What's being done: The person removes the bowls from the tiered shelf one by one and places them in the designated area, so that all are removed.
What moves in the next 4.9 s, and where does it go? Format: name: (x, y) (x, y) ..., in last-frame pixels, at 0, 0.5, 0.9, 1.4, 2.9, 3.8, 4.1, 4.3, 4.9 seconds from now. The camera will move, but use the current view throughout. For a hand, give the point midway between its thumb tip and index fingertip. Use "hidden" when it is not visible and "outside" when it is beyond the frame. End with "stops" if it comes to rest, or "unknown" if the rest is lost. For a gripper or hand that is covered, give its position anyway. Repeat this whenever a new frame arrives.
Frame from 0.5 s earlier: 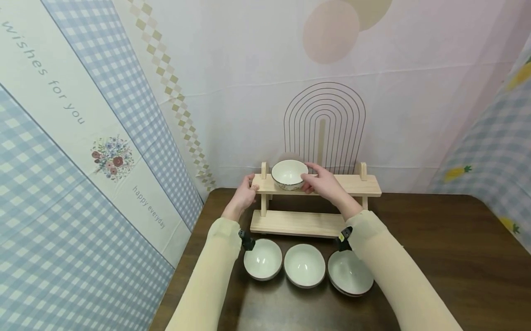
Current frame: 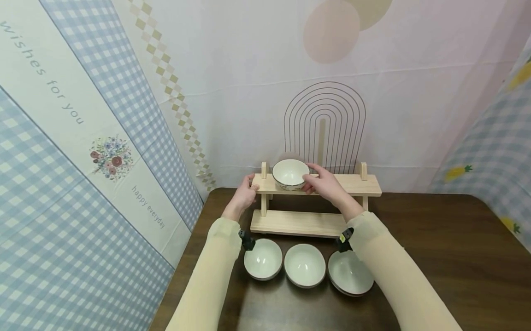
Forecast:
white ceramic bowl with dark rim: (291, 174) (293, 173) (294, 173) (294, 176) (297, 208) (310, 216) (314, 220) (317, 222) (336, 223)
right hand: (307, 169) (309, 169) (311, 170) (311, 172) (313, 201) (327, 209) (330, 212) (333, 214) (352, 218)

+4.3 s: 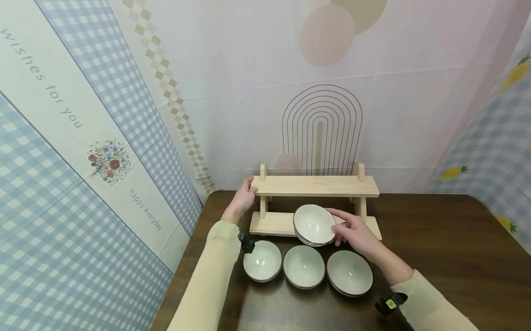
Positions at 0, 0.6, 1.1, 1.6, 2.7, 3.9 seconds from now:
white ceramic bowl with dark rim: (314, 225) (334, 227) (349, 232) (370, 238) (392, 261) (398, 273)
right hand: (330, 218) (350, 222) (366, 226) (386, 235) (408, 258) (413, 265)

